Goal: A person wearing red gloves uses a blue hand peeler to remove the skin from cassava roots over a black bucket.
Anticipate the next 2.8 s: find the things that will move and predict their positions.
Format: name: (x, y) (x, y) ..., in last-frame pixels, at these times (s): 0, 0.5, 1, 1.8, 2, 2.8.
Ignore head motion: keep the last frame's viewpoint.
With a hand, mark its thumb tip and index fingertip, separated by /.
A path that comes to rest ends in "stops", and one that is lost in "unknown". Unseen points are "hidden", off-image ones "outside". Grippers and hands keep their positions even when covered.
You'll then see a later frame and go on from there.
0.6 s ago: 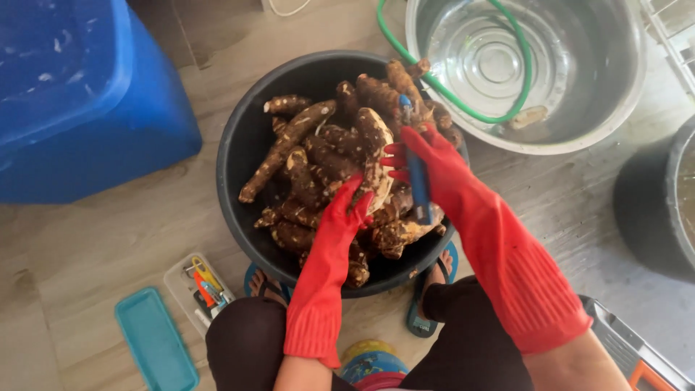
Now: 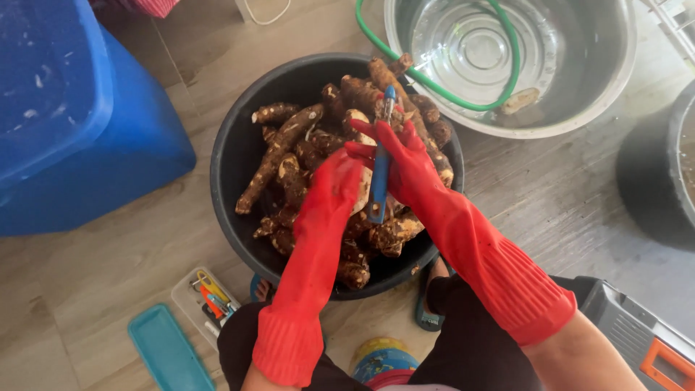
blue hand peeler: (381, 161) (356, 165) (337, 167) (342, 177) (357, 177) (355, 190)
left hand: (384, 186)/(363, 159) (370, 193)/(364, 189) (346, 191)/(349, 192) (357, 199)/(354, 203) (367, 205)/(365, 207) (351, 208)/(340, 207)
right hand: (384, 128)/(391, 120) (361, 135)/(365, 147) (352, 149)/(362, 145) (351, 168)/(350, 153) (376, 147)/(374, 135) (371, 173)/(372, 172)

